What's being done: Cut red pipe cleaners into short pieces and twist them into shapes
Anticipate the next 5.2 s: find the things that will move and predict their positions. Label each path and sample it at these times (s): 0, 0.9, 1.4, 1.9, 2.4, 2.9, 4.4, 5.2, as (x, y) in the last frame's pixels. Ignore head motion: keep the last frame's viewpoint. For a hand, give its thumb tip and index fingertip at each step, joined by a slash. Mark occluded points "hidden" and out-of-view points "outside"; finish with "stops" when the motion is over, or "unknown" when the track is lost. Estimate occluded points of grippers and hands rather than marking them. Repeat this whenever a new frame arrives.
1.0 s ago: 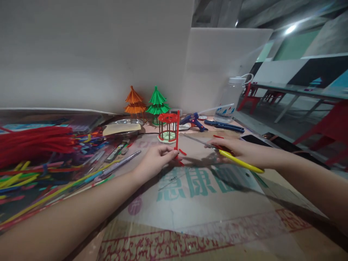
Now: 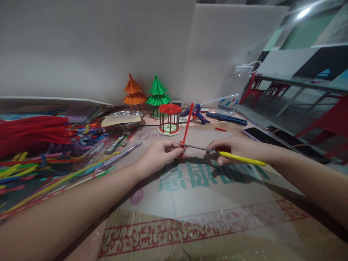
yellow-and-red-handled scissors: (216, 152) (215, 152) (216, 152) (215, 153) (213, 154) (207, 164) (200, 171) (200, 171)
red pipe cleaner: (188, 125) (187, 125) (187, 125) (186, 126) (183, 120) (191, 126) (185, 127) (184, 133)
left hand: (184, 150)/(184, 155) (184, 150)/(184, 155) (184, 150)/(183, 155) (184, 149)/(183, 154) (184, 147)/(182, 153) (173, 139)/(173, 134) (182, 143)/(182, 149) (184, 149)/(184, 153)

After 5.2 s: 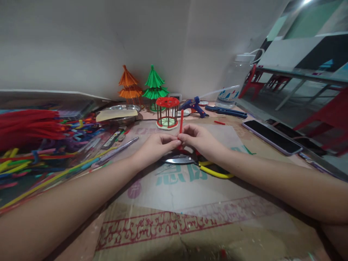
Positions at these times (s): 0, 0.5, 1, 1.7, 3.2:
red pipe cleaner: (182, 125) (177, 125) (177, 123) stops
right hand: (176, 136)/(181, 136) (177, 147)/(176, 125) (178, 148)/(171, 135) (176, 151)/(170, 133) (177, 150)/(169, 131)

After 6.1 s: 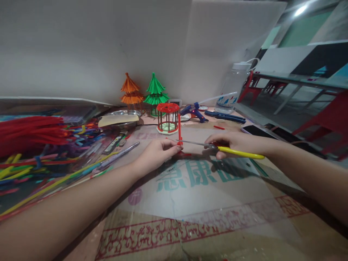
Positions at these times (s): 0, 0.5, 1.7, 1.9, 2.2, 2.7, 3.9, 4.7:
yellow-and-red-handled scissors: (215, 147) (215, 149) (215, 149) (215, 149) (215, 150) (216, 150) (215, 153) (198, 166)
left hand: (182, 148)/(182, 153) (182, 150)/(182, 156) (183, 149)/(183, 156) (184, 149)/(183, 156) (183, 149)/(182, 156) (183, 150)/(183, 157) (183, 150)/(183, 157) (173, 139)/(175, 134)
right hand: (213, 159)/(205, 149) (213, 162)/(204, 154) (214, 162)/(207, 154) (214, 162)/(207, 154) (212, 162)/(207, 154) (214, 161)/(208, 155) (212, 161)/(210, 159) (207, 171)/(192, 161)

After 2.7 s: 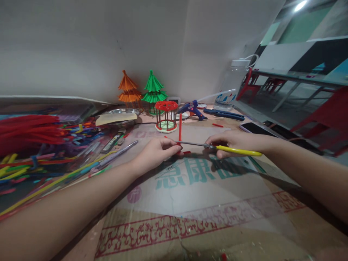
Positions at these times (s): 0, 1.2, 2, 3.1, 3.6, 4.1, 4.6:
yellow-and-red-handled scissors: (215, 147) (214, 151) (197, 164) (197, 168) stops
red pipe cleaner: (180, 129) (180, 129) (180, 132) (182, 131) (181, 134) stops
left hand: (182, 148)/(182, 154) (182, 148)/(182, 155) (172, 137)/(174, 132) (179, 139)/(178, 145) (180, 144)/(181, 149) (181, 147)/(181, 152) (182, 147)/(182, 153)
right hand: (213, 159)/(207, 153) (210, 158)/(209, 157) (206, 169)/(191, 158) (180, 130)/(183, 137) (178, 137)/(181, 137) (175, 140)/(180, 139) (176, 139)/(180, 139)

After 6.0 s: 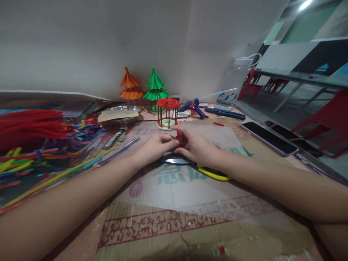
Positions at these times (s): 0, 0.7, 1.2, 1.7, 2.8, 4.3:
right hand: (176, 149)/(169, 129) (175, 150)/(168, 131) (175, 150)/(167, 131) (176, 148)/(169, 136) (177, 147)/(171, 135) (178, 141)/(175, 127)

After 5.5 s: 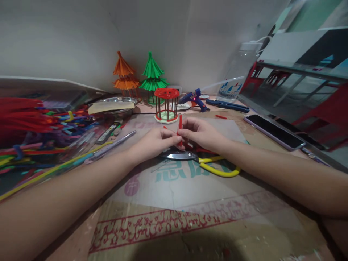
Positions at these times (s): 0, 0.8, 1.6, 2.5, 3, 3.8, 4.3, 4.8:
yellow-and-red-handled scissors: (199, 159) (199, 159) (199, 159) (198, 158) (215, 148) (216, 137) stops
left hand: (184, 139)/(184, 148) (183, 140)/(184, 148) (183, 139)/(185, 144) (184, 136)/(182, 143) (184, 133)/(180, 139) (184, 139)/(185, 144) stops
right hand: (175, 131)/(181, 132) (175, 132)/(180, 134) (177, 131)/(181, 135) (213, 160)/(190, 152) (217, 154)/(198, 143) (213, 148)/(208, 140) (213, 150)/(208, 143) (213, 152)/(207, 143)

